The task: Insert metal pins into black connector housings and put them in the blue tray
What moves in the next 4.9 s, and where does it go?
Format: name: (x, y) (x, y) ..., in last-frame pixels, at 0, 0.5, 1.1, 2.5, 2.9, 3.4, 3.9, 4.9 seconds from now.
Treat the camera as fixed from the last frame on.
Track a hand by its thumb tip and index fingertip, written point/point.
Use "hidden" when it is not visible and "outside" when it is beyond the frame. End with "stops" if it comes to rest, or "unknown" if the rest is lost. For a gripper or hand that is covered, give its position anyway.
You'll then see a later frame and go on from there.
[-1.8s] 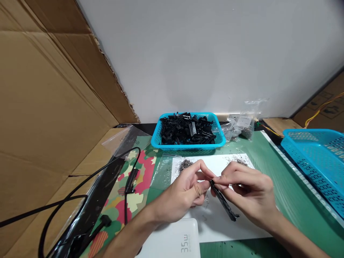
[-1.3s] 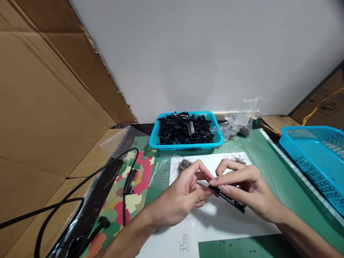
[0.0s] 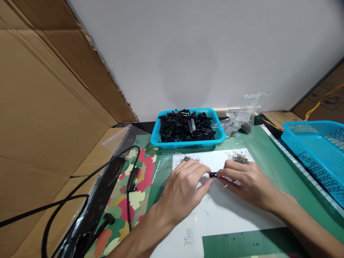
thin metal rod tool: (228, 184) (228, 174) (228, 163) hidden hidden hidden hidden (215, 163)
left hand: (212, 181)/(212, 175) (205, 182)/(210, 180) (208, 183)/(211, 179) (203, 175)/(204, 178) (203, 171)/(208, 169) (201, 169)/(207, 170) (203, 175)/(206, 172) (204, 179)/(204, 182)
right hand: (222, 176)/(220, 179) (218, 181)/(215, 184) (221, 166)/(220, 169) (213, 166)/(216, 171) (217, 164)/(217, 169) (214, 173)/(209, 171) (215, 175)/(212, 176) (211, 160)/(213, 174)

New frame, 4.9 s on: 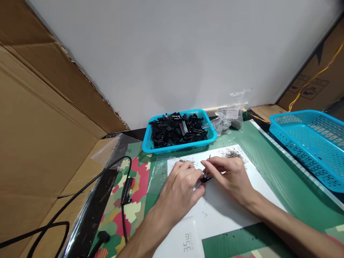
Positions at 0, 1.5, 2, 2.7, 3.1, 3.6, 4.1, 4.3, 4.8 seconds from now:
black connector housing: (206, 178) (207, 169) (190, 160) (191, 162) (192, 163) (203, 175) (202, 176) (202, 175) (199, 176)
thin metal rod tool: (207, 164) (237, 144) (213, 183) (211, 181) (214, 181) (217, 167) (215, 173) (214, 176) (215, 169)
left hand: (200, 181)/(200, 185) (201, 176)/(200, 173) (193, 163)/(190, 163) (194, 164)/(197, 161) (194, 166)/(197, 165) (208, 182)/(212, 179) (207, 180)/(210, 179) (208, 180)/(211, 179) (205, 177)/(208, 180)
right hand: (204, 162)/(207, 175) (232, 144)/(226, 150) (208, 188)/(211, 190) (210, 187)/(210, 193) (210, 181)/(209, 186) (209, 172)/(210, 176) (212, 176)/(211, 178) (211, 178)/(212, 181) (207, 175)/(209, 178)

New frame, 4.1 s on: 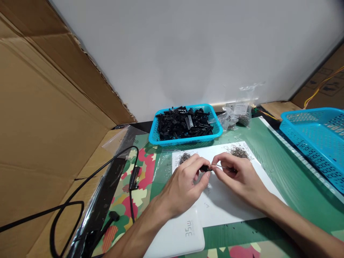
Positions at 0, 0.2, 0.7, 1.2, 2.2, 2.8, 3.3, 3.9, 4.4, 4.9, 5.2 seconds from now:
black connector housing: (205, 168) (205, 167) (202, 168) (195, 158) (194, 152) (198, 154) (199, 156) (201, 158) (211, 168) (210, 163) (199, 170)
thin metal rod tool: (218, 166) (217, 169) (219, 162) (217, 177) (213, 179) (233, 159) (233, 160) (239, 153) hidden hidden hidden
left hand: (209, 173)/(213, 172) (211, 173)/(213, 171) (208, 169)/(211, 172) (197, 157)/(198, 163) (194, 153)/(196, 156) (197, 157)/(201, 159) (199, 159)/(202, 160) (201, 161)/(206, 163) (215, 174)/(221, 177) (212, 168)/(216, 174) (212, 167)/(214, 179)
right hand: (214, 169)/(214, 171) (214, 171)/(214, 173) (210, 167)/(211, 171) (215, 182)/(223, 194) (212, 185)/(209, 189) (228, 164)/(229, 167) (229, 166)/(229, 170) (228, 159)/(231, 165) (218, 170)/(219, 172) (220, 171)/(211, 168) (215, 172)/(209, 170)

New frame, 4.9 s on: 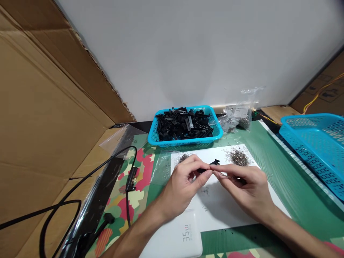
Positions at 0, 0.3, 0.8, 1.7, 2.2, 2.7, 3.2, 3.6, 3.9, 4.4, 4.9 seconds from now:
black connector housing: (210, 166) (199, 173) (202, 172) (213, 181) stops
left hand: (212, 171)/(216, 177) (212, 170)/(213, 182) (213, 171)/(216, 179) (219, 193)/(216, 182) (223, 197)/(217, 186) (223, 197)/(219, 185) (222, 193)/(218, 186) stops
right hand: (220, 174)/(211, 170) (215, 175)/(209, 173) (213, 174)/(209, 172) (223, 177)/(228, 184) (223, 177)/(229, 183) (225, 179)/(230, 185) (224, 177)/(231, 185) (224, 173)/(234, 185) (223, 174)/(228, 184) (223, 174)/(227, 183) (223, 175)/(231, 184)

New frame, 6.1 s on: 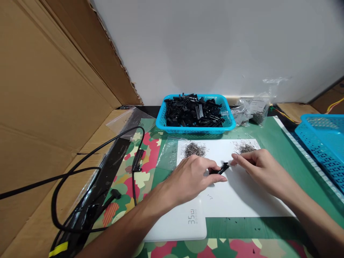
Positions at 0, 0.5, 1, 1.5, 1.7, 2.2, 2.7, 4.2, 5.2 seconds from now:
black connector housing: (220, 170) (220, 170) (222, 170) (224, 168) (225, 168) (226, 167) (230, 163) outside outside
thin metal rod tool: (233, 161) (249, 148) (238, 156) (237, 156) (237, 155) (236, 156) (242, 148) hidden hidden
left hand: (228, 180)/(223, 177) (226, 183)/(223, 174) (225, 181)/(223, 174) (218, 177)/(222, 179) (218, 177)/(223, 178) (218, 177)/(222, 178) (222, 167)/(221, 166) (208, 162)/(216, 170) (201, 163)/(210, 166)
right hand: (232, 155)/(235, 170) (240, 148)/(234, 154) (231, 154)/(227, 161) (231, 157)/(225, 161) (231, 156)/(224, 160) (231, 157)/(224, 162) (238, 146)/(229, 149) (334, 133)/(342, 140) (232, 112)/(230, 117)

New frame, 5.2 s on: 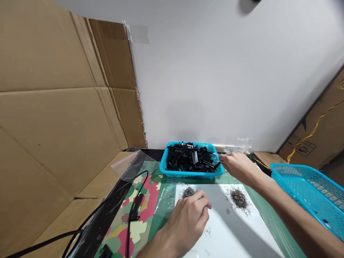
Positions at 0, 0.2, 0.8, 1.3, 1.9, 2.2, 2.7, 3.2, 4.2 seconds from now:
black connector housing: (218, 166) (218, 168) (206, 192) (204, 190) (206, 192) (211, 196) (212, 198) (212, 199) (207, 197)
left hand: (204, 207)/(212, 212) (203, 191)/(206, 197) (210, 191)/(211, 193) (208, 189)/(208, 190) (213, 189)/(213, 202) (221, 201)/(215, 208) (220, 203)/(215, 211) (220, 204)/(215, 212) (217, 200)/(214, 202)
right hand: (225, 160)/(224, 164) (227, 167)/(226, 170) (224, 197)/(225, 202) (233, 207)/(230, 210) (229, 200)/(231, 204) (222, 207)/(222, 212) (220, 211)/(220, 215) (221, 212)/(220, 214) (218, 204)/(219, 212)

